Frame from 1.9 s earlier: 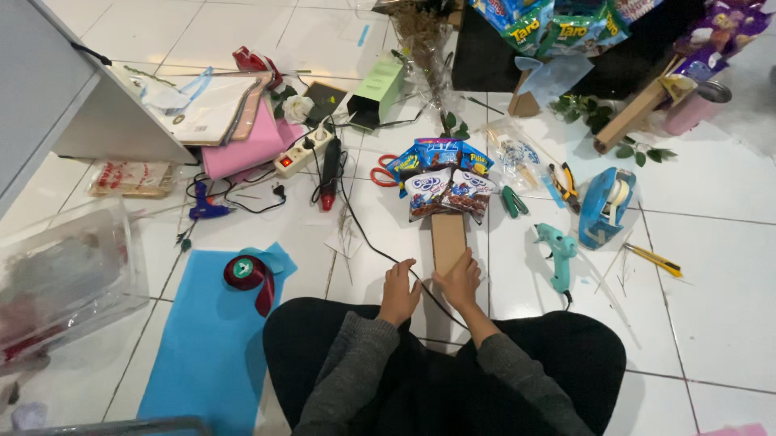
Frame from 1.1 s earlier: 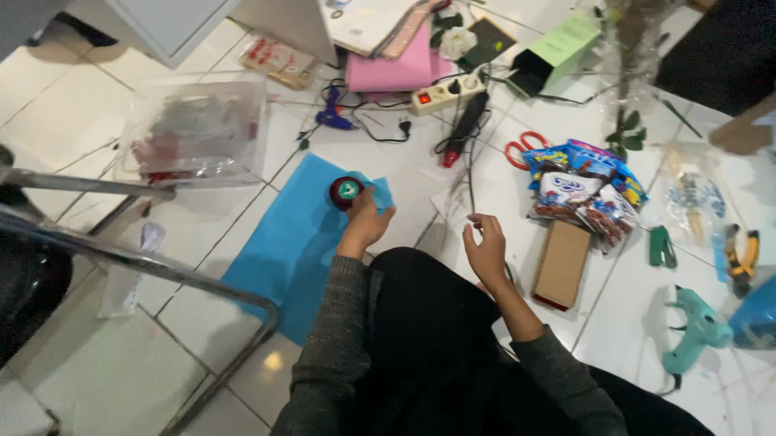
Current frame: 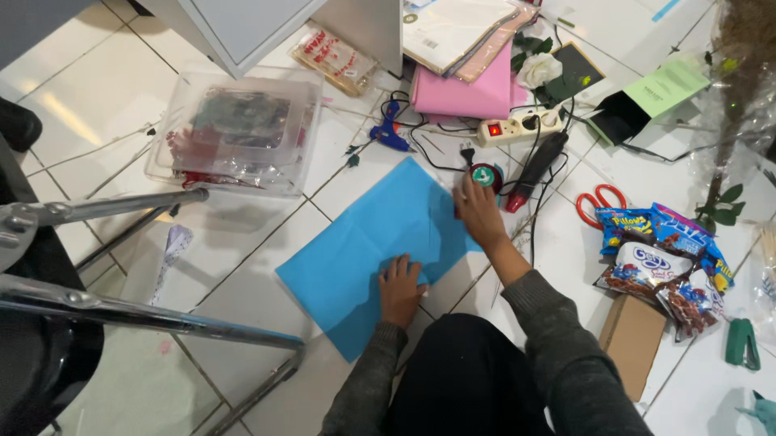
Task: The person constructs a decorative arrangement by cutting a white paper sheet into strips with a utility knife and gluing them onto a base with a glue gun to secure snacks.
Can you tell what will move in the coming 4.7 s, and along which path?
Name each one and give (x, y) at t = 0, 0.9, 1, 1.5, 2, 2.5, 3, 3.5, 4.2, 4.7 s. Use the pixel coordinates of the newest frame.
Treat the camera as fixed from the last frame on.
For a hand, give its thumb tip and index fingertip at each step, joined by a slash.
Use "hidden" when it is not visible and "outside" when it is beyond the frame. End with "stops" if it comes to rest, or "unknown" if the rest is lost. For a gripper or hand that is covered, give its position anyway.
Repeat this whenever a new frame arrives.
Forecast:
white paper sheet: hidden hidden hidden hidden hidden (445, 241) (445, 252) (447, 218) (491, 197) (676, 267)
left hand: (426, 287)/(418, 266) (399, 262)/(400, 269) (398, 263)/(397, 269) (431, 277)/(407, 253) (454, 280)/(413, 254) (412, 258)/(404, 258) (416, 260)/(411, 259) (410, 261)/(400, 251) (421, 261)/(410, 247) (541, 272)/(520, 251)
right hand: (462, 200)/(455, 190) (460, 227)/(487, 203) (461, 222)/(479, 211) (452, 215)/(456, 213) (446, 228)/(456, 216) (443, 259)/(481, 233) (452, 249)/(469, 236) (486, 203)/(490, 213) (574, 185)/(578, 182) outside

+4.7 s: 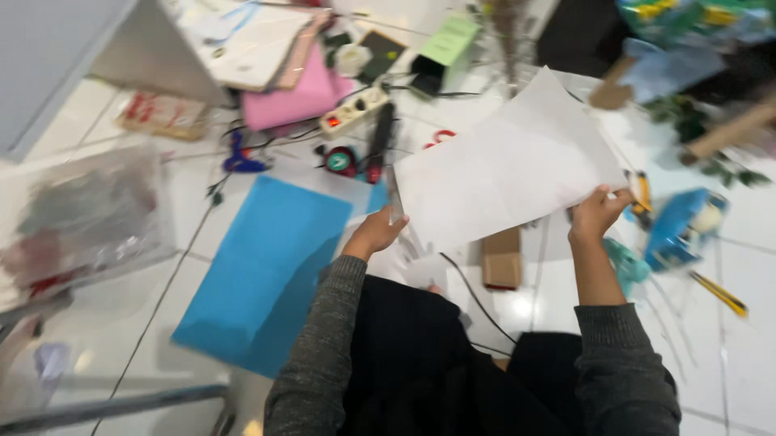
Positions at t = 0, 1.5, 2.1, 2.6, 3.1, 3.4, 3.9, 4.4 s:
white paper sheet: (503, 170) (504, 249) (512, 258) (513, 256) (524, 254) (593, 250) (674, 264) (690, 259)
left hand: (407, 219)/(391, 211) (460, 249)/(451, 239) (471, 261)/(465, 243) (470, 252)/(464, 239) (482, 250)/(477, 238) (533, 245)/(529, 234) (629, 248)/(624, 237) (638, 243)/(634, 231)
right hand: (610, 187)/(617, 190) (566, 272)/(573, 264) (550, 271)/(557, 266) (549, 276)/(560, 260) (561, 276)/(576, 262) (648, 289)/(670, 269) (739, 324)/(747, 303) (713, 319)/(717, 316)

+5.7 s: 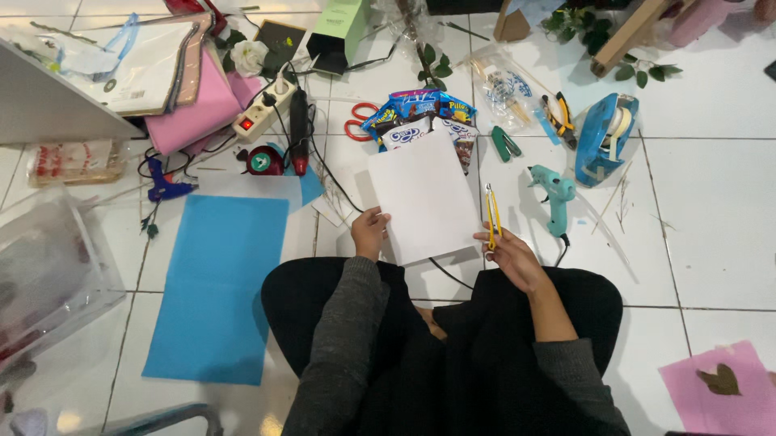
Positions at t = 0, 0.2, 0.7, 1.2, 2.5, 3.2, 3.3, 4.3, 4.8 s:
white paper sheet: (424, 196) (425, 196) (425, 194) (426, 194) (427, 193) (430, 185) (430, 186) (406, 170) (406, 175)
yellow utility knife: (492, 216) (491, 214) (495, 219) (499, 222) (490, 181) (495, 156) (495, 157) (488, 207) (476, 226)
left hand: (387, 215)/(381, 208) (387, 214)/(381, 206) (388, 213)/(382, 205) (388, 213)/(382, 205) (389, 210)/(382, 202) (390, 199)/(383, 191) (390, 199)/(384, 191) (384, 203)/(378, 203) (381, 206)/(375, 205)
right hand: (495, 237)/(484, 225) (489, 236)/(482, 227) (491, 232)/(488, 226) (495, 230)/(493, 225) (462, 196)/(481, 196) (464, 174)/(485, 168) (465, 174)/(485, 169) (497, 209)/(491, 220) (479, 226)/(477, 235)

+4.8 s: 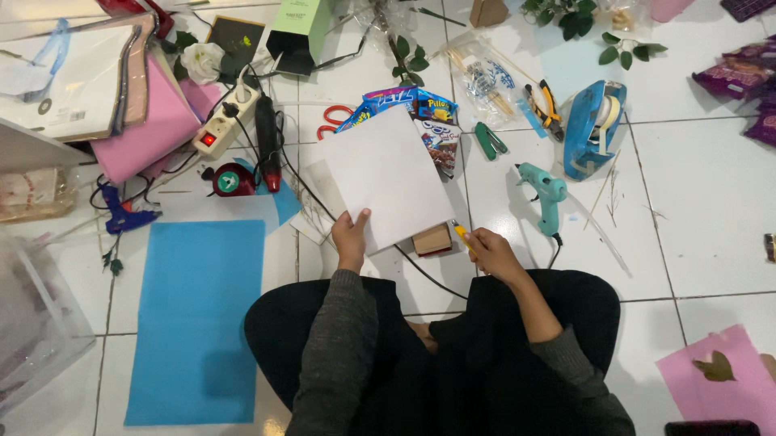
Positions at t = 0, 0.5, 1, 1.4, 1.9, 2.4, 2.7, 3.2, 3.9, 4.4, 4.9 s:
snack bouquet on cardboard base: (433, 143) (433, 143) (402, 155) (390, 138) (329, 103) (316, 131) stops
white paper sheet: (386, 179) (352, 167) (257, 144) (296, 151) (298, 159) (433, 181) (427, 187) (428, 185) (415, 182) (409, 172) (409, 172)
yellow utility knife: (463, 235) (465, 234) (415, 209) (403, 205) (448, 195) (488, 186) (481, 191) (477, 191) (464, 184) (497, 244) (485, 237)
left hand: (362, 214)/(356, 213) (336, 211)/(330, 211) (269, 199)/(262, 198) (295, 202)/(288, 201) (293, 209)/(287, 209) (401, 203)/(393, 209) (391, 199)/(386, 200) (392, 199)/(384, 196) (439, 207)/(441, 194) (446, 193)/(439, 173) (447, 191)/(438, 172)
right hand: (466, 235)/(465, 244) (444, 247)/(466, 251) (388, 234)/(425, 217) (386, 229)/(412, 209) (345, 202)/(359, 185) (462, 200)/(482, 198) (458, 209)/(477, 201) (460, 206)/(479, 192) (451, 201)/(466, 180) (490, 244)/(493, 257) (474, 232)/(478, 247)

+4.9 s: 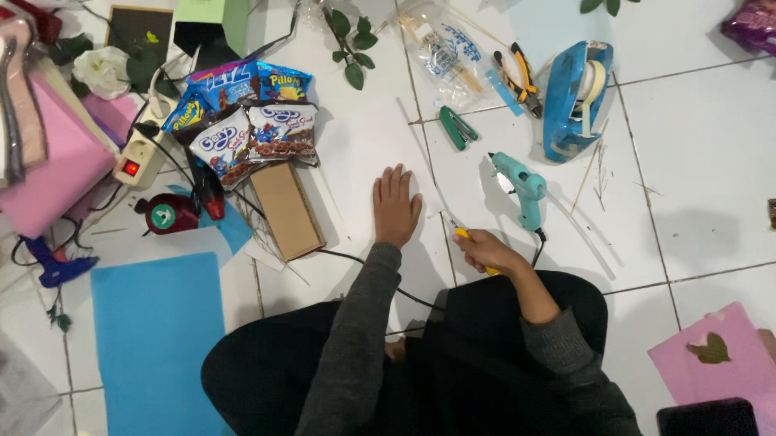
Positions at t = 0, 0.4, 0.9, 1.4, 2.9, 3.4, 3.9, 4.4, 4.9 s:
yellow utility knife: (468, 240) (467, 243) (468, 243) (465, 239) (456, 214) (450, 208) (453, 219) (445, 192) (434, 141)
left hand: (421, 194)/(409, 172) (424, 195)/(413, 173) (428, 195)/(417, 171) (436, 196)/(422, 167) (442, 203)/(421, 169) (445, 207)/(421, 171) (439, 218)/(428, 187) stops
right hand: (455, 237)/(461, 251) (454, 231)/(459, 245) (455, 230)/(458, 245) (457, 233)/(459, 244) (453, 212)/(450, 225) (448, 206)/(446, 217) (451, 220)/(450, 235) (445, 193)/(444, 214) (432, 139)/(431, 156)

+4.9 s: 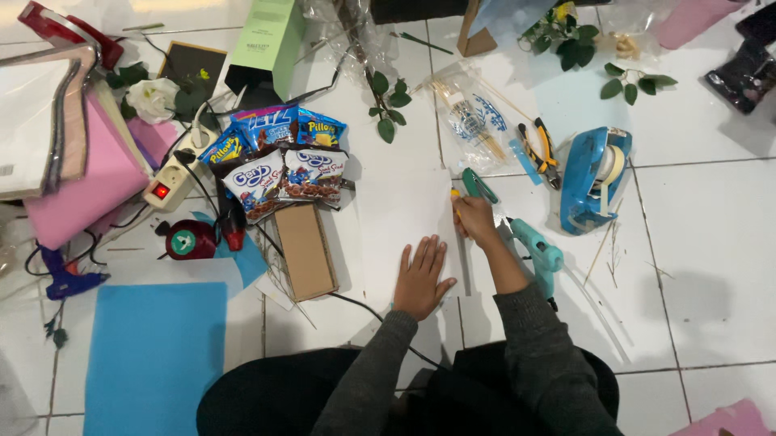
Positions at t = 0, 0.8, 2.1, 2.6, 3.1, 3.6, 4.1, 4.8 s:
white paper sheet: (406, 233) (409, 236) (404, 282) (411, 277) (422, 278) (406, 262) (421, 258) (422, 261)
yellow utility knife: (456, 200) (442, 182) stops
left hand: (457, 278)/(445, 245) (448, 269)/(444, 243) (393, 312)/(365, 285) (397, 304)/(386, 287) (372, 294)/(359, 274) (424, 313)/(419, 312) (389, 300)/(381, 292) (387, 310)/(374, 293)
right hand: (454, 198)/(451, 214) (464, 234)/(469, 234) (424, 319)/(436, 310) (431, 320)/(424, 315) (483, 324)/(485, 306) (437, 308)/(435, 315) (477, 302)/(473, 297) (479, 304)/(482, 296)

